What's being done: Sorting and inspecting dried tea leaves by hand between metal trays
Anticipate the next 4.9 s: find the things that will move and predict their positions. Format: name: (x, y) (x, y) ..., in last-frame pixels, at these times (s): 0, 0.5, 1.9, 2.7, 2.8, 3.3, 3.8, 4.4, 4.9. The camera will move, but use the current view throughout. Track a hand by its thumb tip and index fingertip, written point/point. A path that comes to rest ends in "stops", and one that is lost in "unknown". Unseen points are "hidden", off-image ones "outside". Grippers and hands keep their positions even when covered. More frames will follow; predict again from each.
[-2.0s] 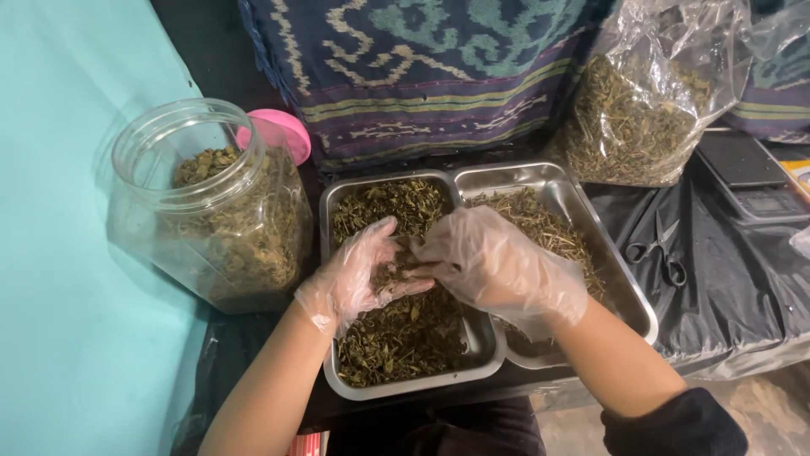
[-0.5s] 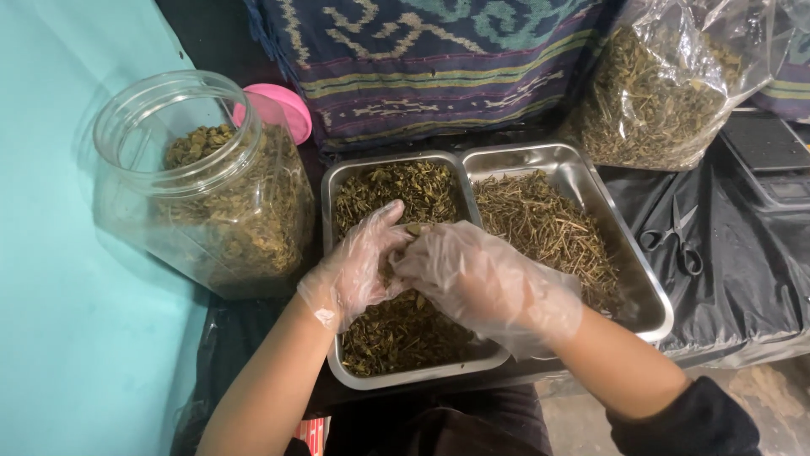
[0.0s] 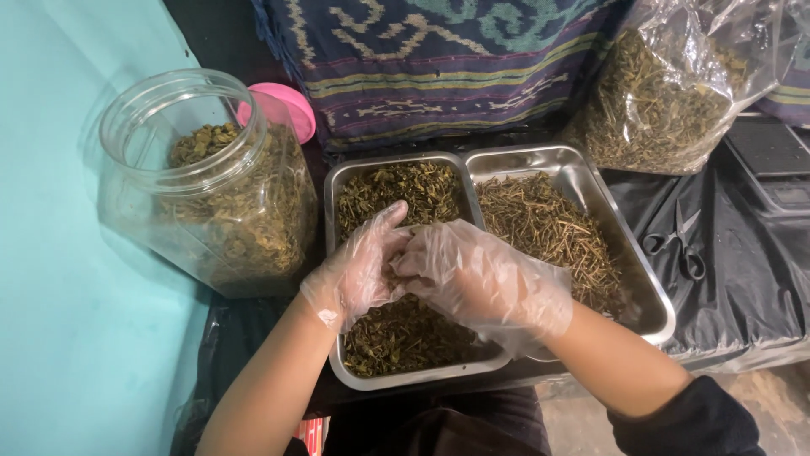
small handful of dried tea leaves: (395, 267) (415, 259) (421, 264) (416, 258) (418, 260) (419, 264) stops
left hand: (402, 200)/(443, 237) (408, 197)/(457, 234) (428, 200)/(465, 240) (436, 239)/(457, 237) (436, 250)/(458, 239) (432, 244)/(455, 236) (431, 225)/(445, 244) (432, 244)/(443, 238) (435, 215)/(462, 242)
right hand: (409, 278)/(404, 278) (494, 227)/(482, 220) (452, 254)/(438, 250) (475, 260)/(456, 236) (478, 258)/(461, 238) (472, 271)/(448, 262) (448, 271)/(431, 263) (442, 270)/(448, 254) (468, 251)/(464, 265)

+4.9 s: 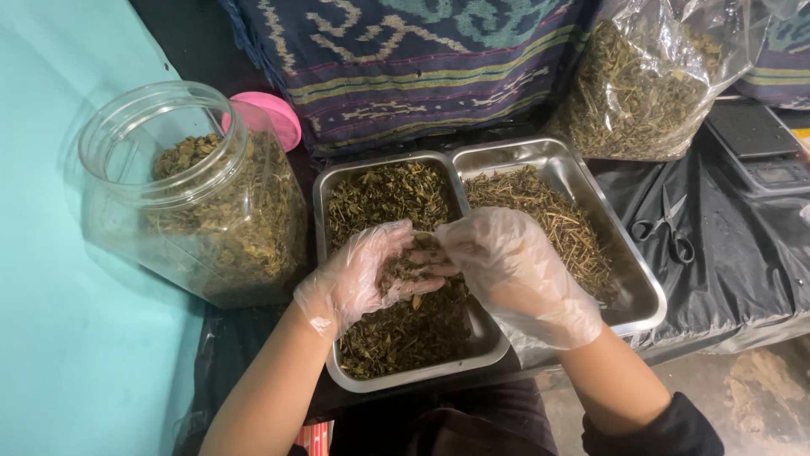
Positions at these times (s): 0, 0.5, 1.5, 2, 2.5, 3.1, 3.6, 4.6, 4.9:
left hand: (417, 214)/(447, 240) (401, 217)/(436, 238) (402, 213)/(441, 231) (395, 220)/(421, 242) (404, 216)/(433, 241) (418, 214)/(445, 238) (409, 215)/(444, 239) (389, 206)/(396, 225) (359, 183)/(344, 229)
right hand: (451, 248)/(447, 261) (451, 267)/(423, 254) (467, 241)/(461, 207) (445, 268)/(429, 256) (437, 279)/(433, 267) (466, 282)/(457, 272) (460, 286)/(454, 275) (463, 312)/(458, 298) (459, 317)/(458, 303)

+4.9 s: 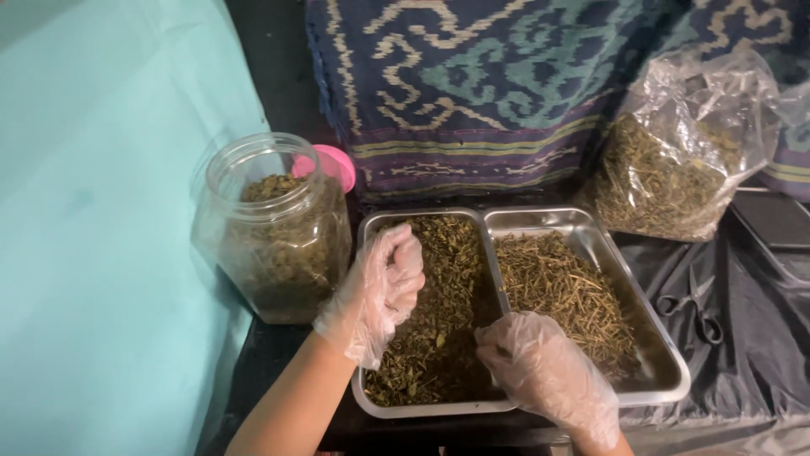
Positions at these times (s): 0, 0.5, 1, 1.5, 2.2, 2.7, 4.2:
left hand: (408, 225)/(392, 260) (234, 71)/(244, 147) (281, 118)/(303, 116) (352, 151)/(369, 143) (493, 266)/(475, 215) (451, 249)/(456, 255) (433, 310)/(443, 293)
right hand: (480, 354)/(480, 341) (487, 354)/(487, 343) (486, 355)/(485, 342) (486, 354)/(486, 341) (494, 344)/(497, 356) (491, 346)/(498, 360) (487, 338)/(473, 340)

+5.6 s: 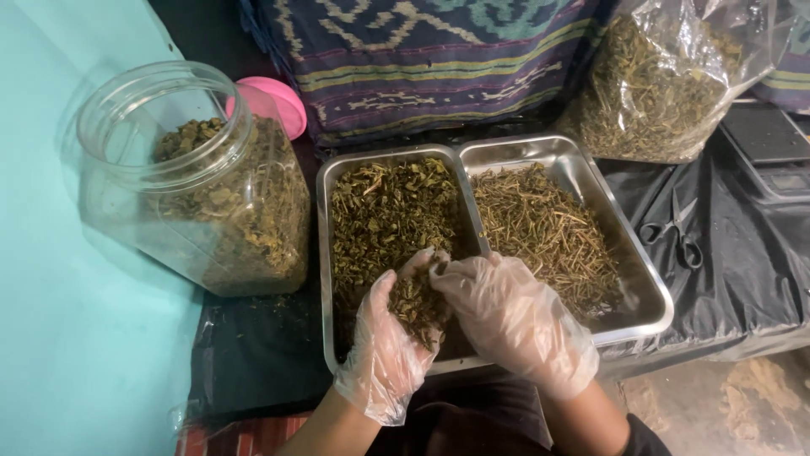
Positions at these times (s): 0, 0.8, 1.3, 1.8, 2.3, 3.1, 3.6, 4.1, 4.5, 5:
right hand: (462, 290)/(440, 277) (508, 268)/(512, 240) (455, 291)/(446, 269) (439, 304)/(427, 299) (542, 252)/(560, 222) (466, 281)/(453, 283) (598, 245)/(603, 251) (446, 289)/(444, 266) (462, 278)/(458, 269) (524, 261)/(514, 240)

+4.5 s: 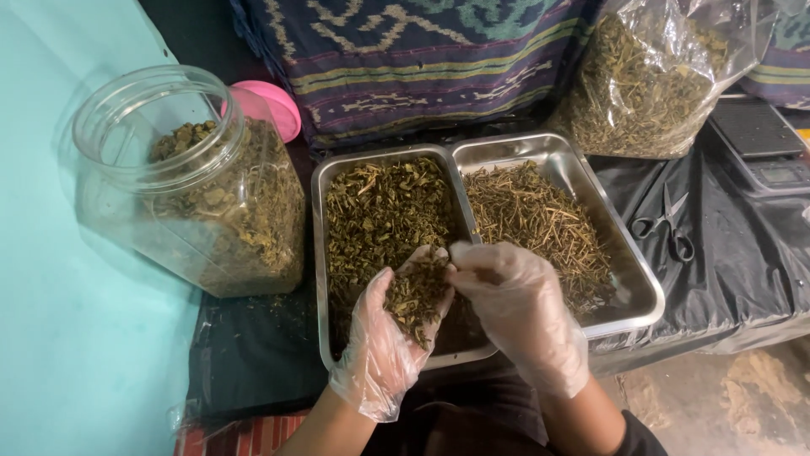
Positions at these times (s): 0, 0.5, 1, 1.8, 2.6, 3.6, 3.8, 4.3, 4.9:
left hand: (388, 268)/(427, 253) (392, 268)/(431, 254) (392, 269)/(431, 251) (392, 269)/(429, 254) (397, 271)/(431, 252) (396, 267)/(436, 254) (401, 266)/(441, 260) (401, 268)/(444, 253) (397, 273)/(428, 268)
right hand: (456, 274)/(451, 266) (516, 257)/(506, 237) (461, 285)/(450, 289) (541, 241)/(537, 225) (446, 288)/(435, 270) (530, 245)/(526, 244) (479, 252)/(463, 225) (526, 243)/(509, 226) (449, 268)/(442, 263)

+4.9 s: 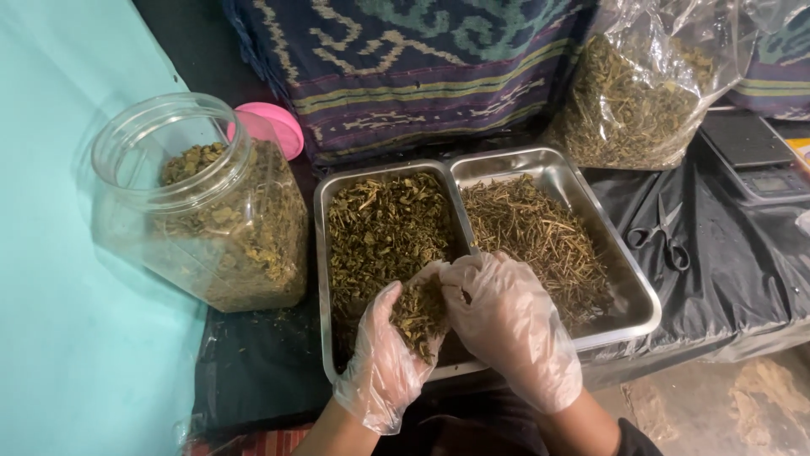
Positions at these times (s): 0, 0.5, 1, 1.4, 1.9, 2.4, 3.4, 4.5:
large handful of dried tea leaves: (419, 312) (418, 313) (410, 316) (402, 319) (412, 310) (409, 302) (395, 307) (404, 312)
left hand: (397, 286)/(427, 280) (395, 284)/(431, 267) (396, 283)/(431, 266) (393, 282)/(429, 264) (389, 285)/(422, 266) (383, 286)/(418, 266) (386, 284)/(424, 266) (393, 289)/(412, 282)
right hand: (448, 280)/(441, 275) (505, 249)/(498, 266) (429, 323)/(430, 326) (427, 307)/(421, 292) (510, 260)/(505, 239) (416, 356)/(398, 341) (416, 319)/(411, 333) (412, 296)/(419, 272)

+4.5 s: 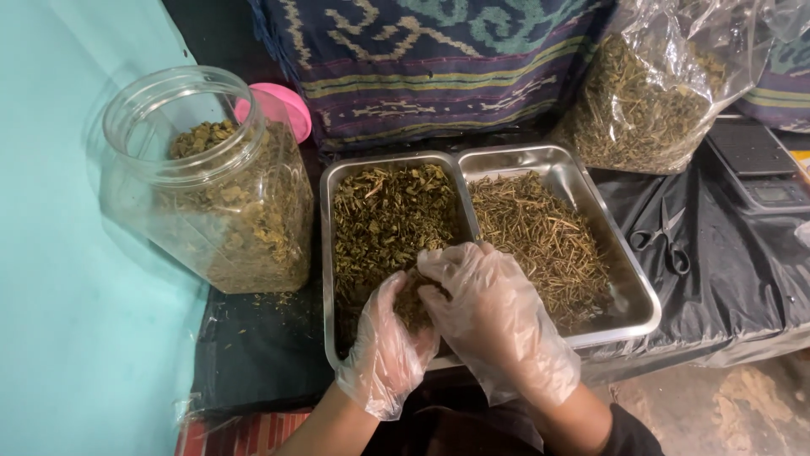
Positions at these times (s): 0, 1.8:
right hand: (423, 284)/(430, 261) (449, 269)/(441, 275)

